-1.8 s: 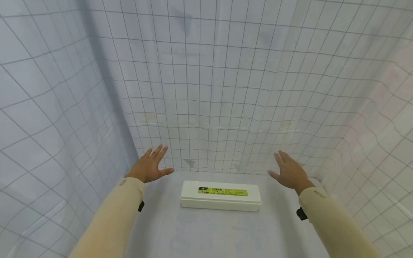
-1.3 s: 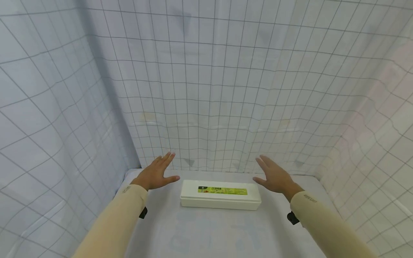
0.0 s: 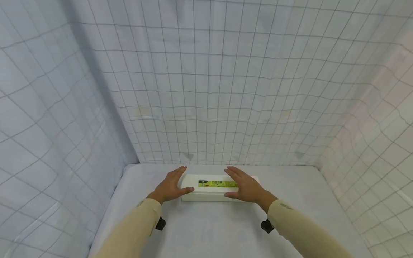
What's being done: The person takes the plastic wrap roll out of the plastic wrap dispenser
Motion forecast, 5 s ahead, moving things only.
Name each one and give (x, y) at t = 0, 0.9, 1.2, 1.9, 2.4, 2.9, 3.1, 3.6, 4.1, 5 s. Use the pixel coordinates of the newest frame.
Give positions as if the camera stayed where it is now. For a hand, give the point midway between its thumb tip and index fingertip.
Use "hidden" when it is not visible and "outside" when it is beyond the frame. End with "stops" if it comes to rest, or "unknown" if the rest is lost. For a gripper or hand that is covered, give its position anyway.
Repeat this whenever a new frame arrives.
left hand: (184, 177) (183, 180) (184, 181) (182, 186) (184, 189) stops
right hand: (218, 183) (216, 185) (214, 185) (210, 186) stops

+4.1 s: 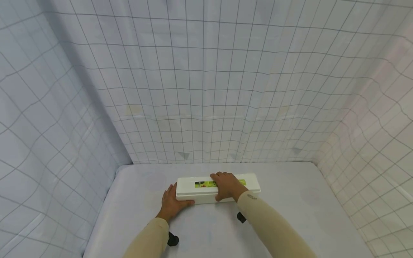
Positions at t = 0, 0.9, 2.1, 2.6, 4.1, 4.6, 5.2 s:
white dispenser lid with green label: (218, 184) (219, 183) (222, 177) (229, 175) (262, 177) (273, 178) (289, 184)
right hand: (206, 187) (206, 186) (207, 179) (214, 176) (246, 174) (257, 175) (273, 181)

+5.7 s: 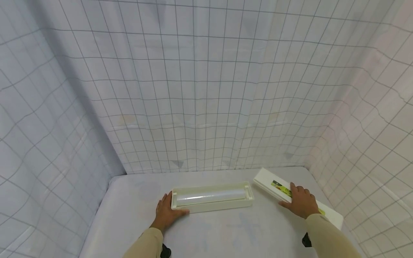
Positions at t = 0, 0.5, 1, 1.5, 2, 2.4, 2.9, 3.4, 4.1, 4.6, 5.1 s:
white dispenser lid with green label: (296, 196) (307, 205) (322, 215) (330, 224) (334, 228) (332, 230) (326, 226) stops
right hand: (278, 193) (290, 200) (303, 210) (312, 219) (316, 226) (315, 225) (314, 219) (306, 208) (289, 194) (274, 187) (261, 184)

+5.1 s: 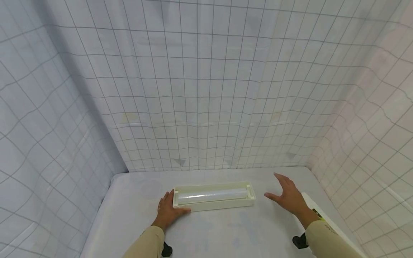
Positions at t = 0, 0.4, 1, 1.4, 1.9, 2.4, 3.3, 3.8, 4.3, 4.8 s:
right hand: (263, 184) (250, 183) (235, 183) (228, 185) (224, 190) (221, 193) (218, 196) stops

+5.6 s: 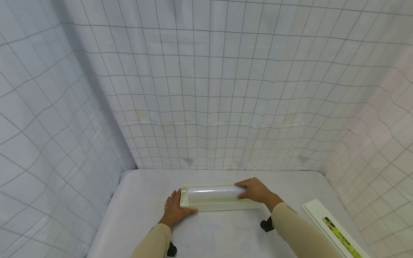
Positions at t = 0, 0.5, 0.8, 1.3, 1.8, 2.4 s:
clear plastic wrap roll: (222, 192) (229, 185) (236, 181) (251, 171) (266, 178) (276, 189)
right hand: (229, 192) (236, 185) (243, 182) (257, 177) (272, 185) (282, 198)

